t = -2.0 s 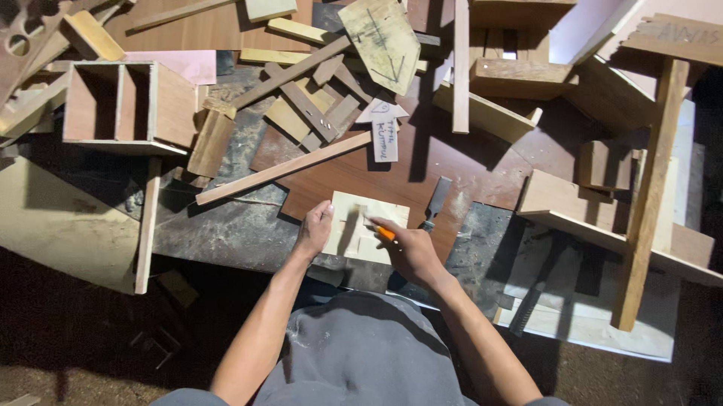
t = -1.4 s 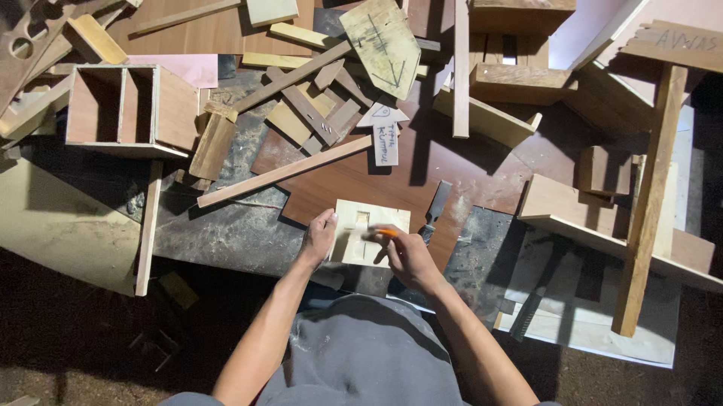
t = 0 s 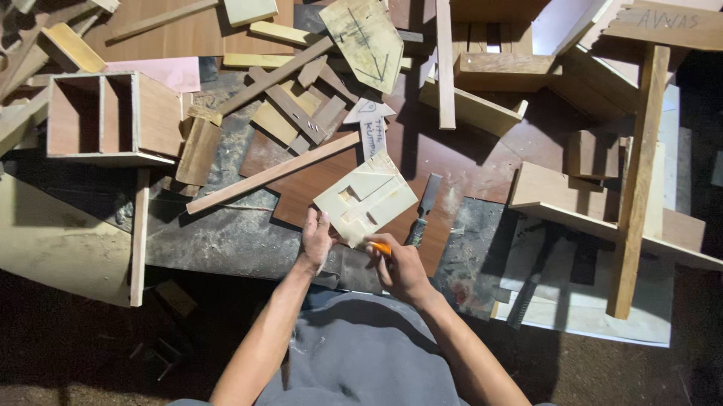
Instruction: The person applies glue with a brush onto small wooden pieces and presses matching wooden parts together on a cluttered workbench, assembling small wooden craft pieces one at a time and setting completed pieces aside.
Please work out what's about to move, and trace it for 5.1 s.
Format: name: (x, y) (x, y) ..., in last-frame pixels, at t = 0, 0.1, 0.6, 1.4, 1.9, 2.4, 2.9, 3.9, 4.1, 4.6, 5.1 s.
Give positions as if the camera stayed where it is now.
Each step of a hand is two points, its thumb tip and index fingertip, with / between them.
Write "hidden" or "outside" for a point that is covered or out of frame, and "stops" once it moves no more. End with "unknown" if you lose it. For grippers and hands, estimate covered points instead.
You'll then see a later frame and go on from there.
pale carved wooden board: (364, 200) (363, 198) (359, 198) (358, 201) (358, 204) (358, 208) (363, 212) (367, 221) stops
orange-handled brush: (372, 244) (370, 245) (388, 229) (420, 212) (406, 226) (412, 218) (400, 216) (403, 207) (402, 206) (416, 200) (383, 215)
left hand: (325, 209)/(331, 205) (325, 210)/(330, 206) (320, 208)/(325, 205) (322, 211)/(328, 208) (321, 212)/(328, 209) (323, 214)/(328, 211) (327, 217)/(331, 211) (332, 221)/(337, 218) (331, 222)/(335, 217) (332, 223)/(336, 221) (337, 227)/(339, 219)
right hand: (378, 255)/(366, 237) (370, 253)/(372, 240) (399, 240)/(391, 221) (420, 220)/(424, 209) (413, 221)/(405, 228) (414, 220)/(415, 211) (408, 218)/(404, 217) (413, 206)/(407, 217) (412, 205)/(405, 213) (417, 206)/(416, 195) (383, 222)/(384, 211)

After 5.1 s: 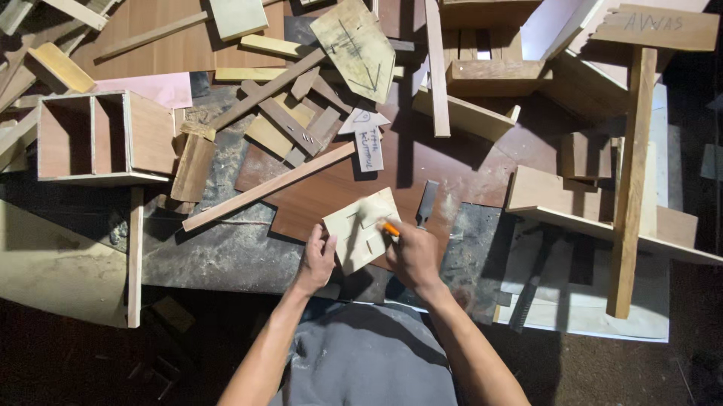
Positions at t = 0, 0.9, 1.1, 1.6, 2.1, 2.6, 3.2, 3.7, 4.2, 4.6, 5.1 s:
pale carved wooden board: (364, 230) (356, 221) (347, 218) (347, 222) (340, 201) (334, 206) (327, 217) (326, 211) stops
orange-handled brush: (382, 223) (368, 230) (372, 233) (349, 242) (374, 242) (362, 247) (370, 251) (380, 247) (341, 259) (336, 257) (353, 254)
left hand: (335, 236)/(337, 227) (338, 246)/(327, 224) (332, 250)/(320, 224) (308, 225)/(321, 201) (306, 222)/(324, 207) (303, 219)/(321, 209) (319, 248)/(334, 235) (318, 244)/(331, 234) (310, 237)/(329, 221) stops
right hand: (382, 231)/(382, 219) (371, 236)/(372, 222) (374, 239)/(375, 222) (350, 247)/(349, 241) (369, 243)/(376, 236) (364, 252)/(367, 246) (371, 249)/(372, 247) (378, 253)/(385, 241) (338, 260)/(343, 253) (339, 263)/(338, 262) (353, 261)/(356, 255)

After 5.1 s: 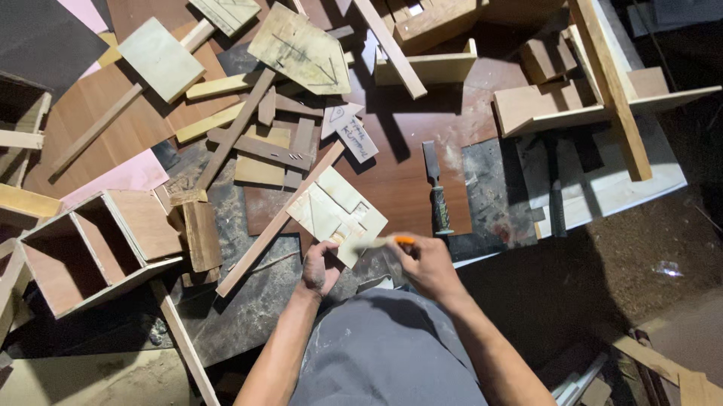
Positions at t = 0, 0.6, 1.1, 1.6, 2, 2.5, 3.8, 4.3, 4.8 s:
pale carved wooden board: (337, 217) (342, 219) (364, 238) (369, 247) (366, 245) (366, 244) (367, 232) stops
orange-handled brush: (386, 241) (387, 236) (393, 243) (399, 240) (400, 237) (417, 234) (415, 220) (412, 203) (401, 219)
left hand: (335, 243)/(346, 224) (336, 247)/(346, 229) (340, 253)/(337, 252) (342, 254)/(348, 252) (340, 253)/(347, 248) (339, 254)/(346, 248) (348, 248)/(349, 249) (347, 252)/(356, 250) (342, 248)/(347, 249)
right hand: (390, 247)/(389, 241) (390, 245)/(386, 237) (399, 238)/(396, 233) (404, 233)/(399, 234) (408, 225)/(401, 232) (414, 217)/(408, 233) (417, 221)/(414, 220) (419, 218)/(422, 202) (412, 227)/(404, 208)

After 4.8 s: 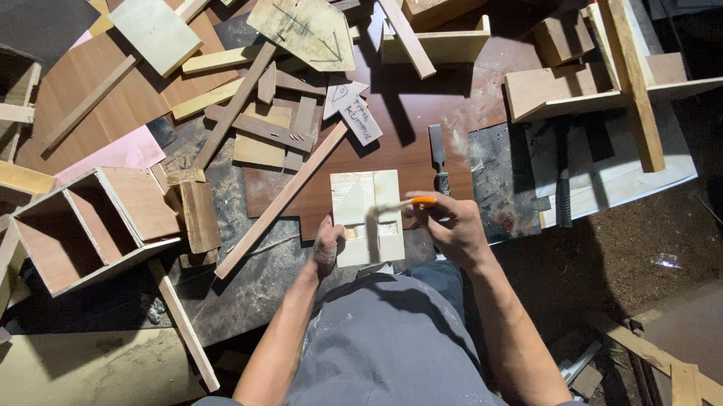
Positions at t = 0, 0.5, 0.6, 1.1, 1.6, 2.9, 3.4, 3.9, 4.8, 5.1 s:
pale carved wooden board: (367, 218) (368, 221) (368, 221) (361, 209) (359, 204) (357, 203) (356, 204) (356, 203) (361, 208) (364, 211)
orange-handled brush: (403, 205) (413, 208) (418, 201) (424, 190) (416, 189) (390, 209) (391, 211) (386, 215) (377, 226) (387, 216)
left hand: (342, 233)/(347, 234) (341, 234)/(352, 222) (341, 234)/(351, 221) (347, 230)/(349, 241) (352, 232)/(354, 238) (354, 232)/(355, 232) (353, 234)/(354, 236) (353, 232)/(357, 237) (364, 238)/(360, 237) (368, 241)/(366, 239)
right hand: (415, 214)/(407, 194) (420, 201)/(419, 202) (421, 197)/(425, 196) (425, 198)/(431, 185) (418, 201)/(419, 187) (403, 212)/(397, 208) (401, 212)/(394, 208) (395, 220)/(388, 211) (393, 220)/(387, 216) (389, 219)/(388, 209)

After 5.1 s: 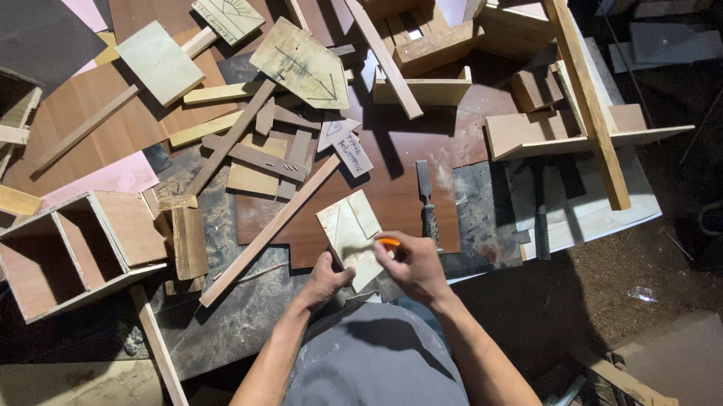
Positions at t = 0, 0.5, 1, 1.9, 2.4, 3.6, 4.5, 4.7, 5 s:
orange-handled brush: (375, 245) (362, 256) (386, 232) (382, 230) (372, 242) (396, 209) (374, 224) (379, 221) (397, 210)
right hand: (377, 248)/(376, 238) (371, 256)/(369, 247) (388, 231)/(393, 225) (383, 234)/(388, 225) (381, 238)/(378, 234) (396, 215)/(401, 204) (386, 220)/(377, 219) (394, 217)/(383, 217) (402, 216)/(400, 208)

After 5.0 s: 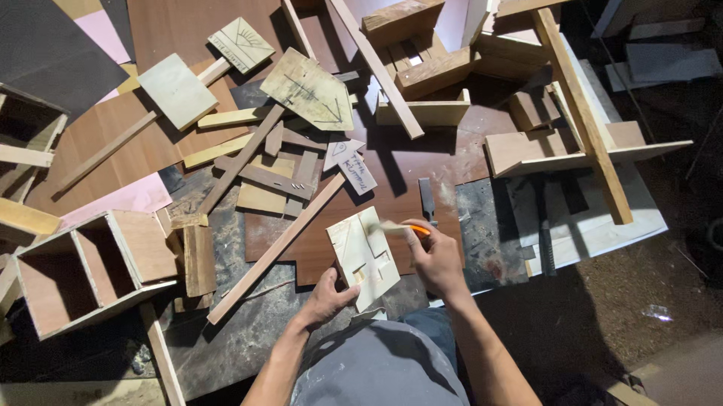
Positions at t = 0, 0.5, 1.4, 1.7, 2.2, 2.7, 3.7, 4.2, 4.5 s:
pale carved wooden board: (364, 257) (366, 258) (366, 259) (368, 259) (369, 260) (366, 255) (352, 250) (351, 249) (360, 255)
orange-handled brush: (401, 227) (390, 233) (403, 224) (397, 227) (378, 243) (408, 229) (410, 243) (417, 252) (403, 247)
left hand: (359, 288)/(353, 277) (362, 288)/(359, 273) (362, 288)/(356, 275) (362, 290)/(355, 276) (364, 290)/(360, 277) (360, 289)/(356, 276) (341, 278)/(343, 275) (330, 263)/(335, 246) (341, 267)/(343, 249)
right hand: (406, 232)/(404, 225) (404, 229)/(396, 227) (410, 229)/(410, 221) (405, 232)/(403, 224) (396, 242)/(390, 236) (409, 237)/(407, 227) (415, 248)/(417, 242) (431, 237)/(419, 245) (421, 240)/(411, 237)

